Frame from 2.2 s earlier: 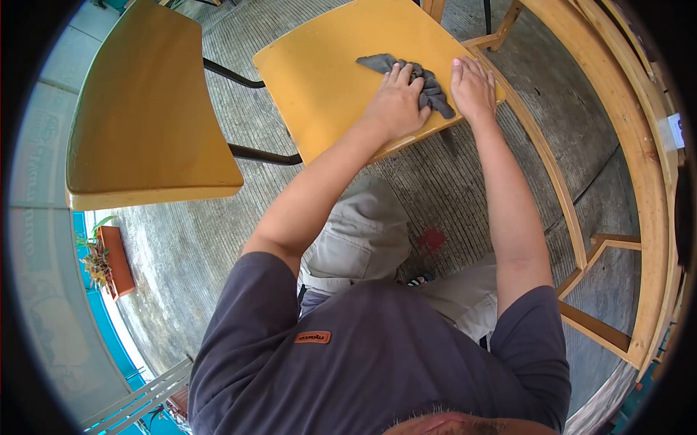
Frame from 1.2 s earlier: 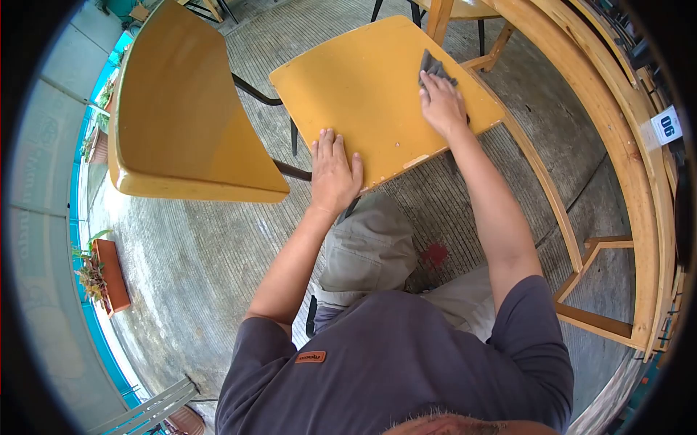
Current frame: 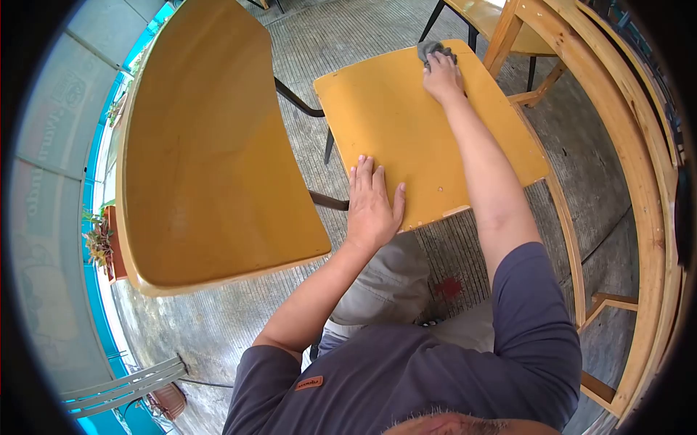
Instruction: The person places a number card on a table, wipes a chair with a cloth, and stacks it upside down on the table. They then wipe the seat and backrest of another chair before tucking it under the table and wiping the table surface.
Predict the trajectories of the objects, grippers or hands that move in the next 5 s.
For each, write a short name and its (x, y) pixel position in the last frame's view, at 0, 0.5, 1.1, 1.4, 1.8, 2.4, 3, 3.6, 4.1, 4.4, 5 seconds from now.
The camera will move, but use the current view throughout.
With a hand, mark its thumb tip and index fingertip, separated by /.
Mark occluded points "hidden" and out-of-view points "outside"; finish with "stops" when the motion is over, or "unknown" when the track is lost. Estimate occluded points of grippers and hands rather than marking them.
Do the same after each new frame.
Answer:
dark grey cloth: (437, 54) (394, 190) (411, 159) (442, 166) (489, 99) (498, 153) (377, 148) (422, 188) (439, 187) (469, 227) hidden
left hand: (400, 187)/(378, 165) (395, 216)/(368, 168) (397, 203)/(378, 168) (405, 205)/(383, 174) (408, 205)/(389, 177) (406, 205)/(386, 177) (394, 202)/(372, 166) (407, 205)/(392, 173) (412, 199)/(400, 167) (413, 197)/(388, 162) (547, 348)/(512, 329)
right hand: (419, 68)/(421, 55) (361, 209)/(352, 191) (411, 184)/(409, 169) (456, 194)/(456, 172) (484, 116)/(492, 102) (501, 179)/(505, 161) (372, 180)/(374, 155) (426, 215)/(425, 196) (435, 191)/(430, 185) (470, 241)/(467, 231) unknown

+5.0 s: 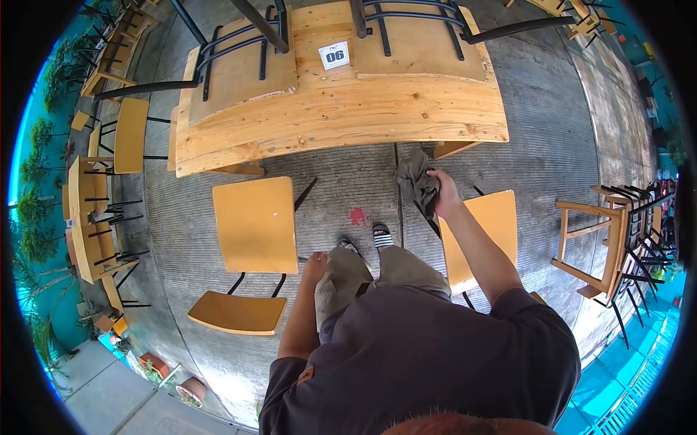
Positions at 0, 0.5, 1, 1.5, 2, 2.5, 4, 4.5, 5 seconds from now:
dark grey cloth: (418, 183) (349, 96) (398, 91) (393, 96) (494, 95) (487, 100) (193, 138) (182, 145) (317, 93)
left hand: (327, 252)/(323, 255) (287, 154)/(279, 148) (299, 108)/(273, 108) (300, 106)/(275, 107) (298, 108)/(275, 107) (299, 107)/(275, 107) (222, 229)/(225, 229) (246, 220)/(251, 223) (237, 147)/(216, 148)
right hand: (428, 172)/(418, 174) (331, 124)/(342, 102) (394, 113)/(397, 95) (385, 115)/(390, 99) (478, 102)/(487, 95) (476, 115)/(481, 103) (197, 163)/(191, 150) (187, 166)/(183, 155) (325, 122)/(323, 106)

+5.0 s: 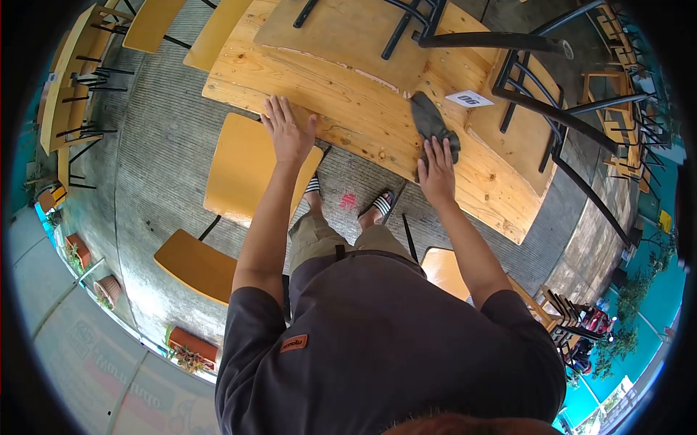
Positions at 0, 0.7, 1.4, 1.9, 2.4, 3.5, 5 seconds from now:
dark grey cloth: (433, 126) (348, 101) (221, 81) (432, 174) (460, 349) (410, 378) (424, 375)
yellow wooden chair with black legs: (446, 274) (446, 274) (446, 274) (446, 274) (446, 274) (426, 350) (425, 326)
left hand: (313, 118)/(284, 101) (314, 109)/(290, 93) (247, 224)/(250, 223) (265, 234)/(263, 229) (327, 299)/(325, 293) (314, 335)/(313, 333) (386, 346)/(387, 348)
right hand: (422, 160)/(429, 142) (337, 141)/(340, 115) (229, 110)/(222, 93) (420, 209)/(423, 190) (477, 348)/(474, 347) (425, 373)/(417, 371) (438, 369)/(428, 365)

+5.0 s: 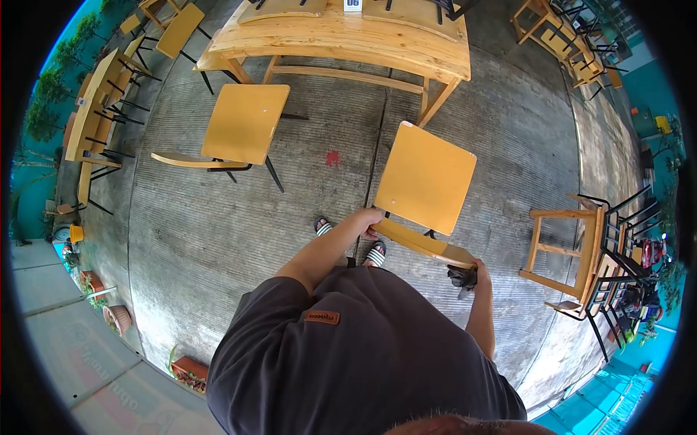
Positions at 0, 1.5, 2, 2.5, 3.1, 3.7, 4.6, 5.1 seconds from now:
dark grey cloth: (462, 277) (440, 204) (438, 189) (435, 161) (427, 127) (430, 121) (352, 166) (385, 218)
yellow wooden chair with black legs: (424, 191) (382, 152) (379, 144) (380, 118) (380, 104) (383, 102) (384, 94) (384, 94)
left hand: (381, 220)/(383, 224) (320, 138)/(329, 142) (318, 125)/(317, 130) (320, 99)/(319, 105) (327, 81)/(329, 85) (335, 76)/(337, 80) (227, 180)/(249, 98) outside
right hand: (475, 256)/(460, 259) (449, 176)/(445, 184) (450, 162)/(445, 171) (445, 136)/(440, 145) (437, 105)/(431, 113) (439, 101)/(434, 110) (345, 142)/(353, 145) (380, 209)/(387, 210)

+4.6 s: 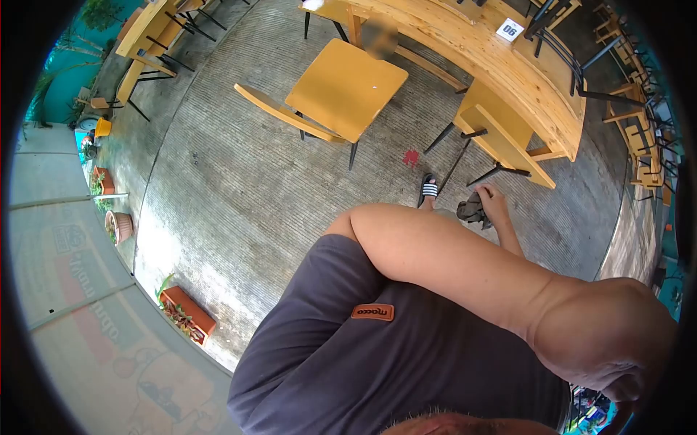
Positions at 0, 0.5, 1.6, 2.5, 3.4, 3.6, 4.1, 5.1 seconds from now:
dark grey cloth: (474, 211) (474, 265) (391, 268) (327, 152) (371, 156) (374, 145) (379, 128) (415, 83)
yellow wooden chair with black legs: (335, 98) (335, 98) (335, 98) (336, 99) (359, 106) (362, 100) (364, 96) (389, 73)
left hand: (607, 390)/(630, 374) outside (237, 226)/(235, 238) (239, 76)/(251, 90) (274, 77)/(280, 87) (281, 68)/(285, 75) (286, 57)/(289, 62) (329, 22)/(330, 26)
right hand: (480, 187)/(480, 189) (475, 257)/(477, 257) (394, 248)/(397, 252) (333, 130)/(327, 138) (381, 130)/(372, 139) (386, 119)/(376, 129) (393, 103)/(383, 113) (427, 65)/(418, 74)

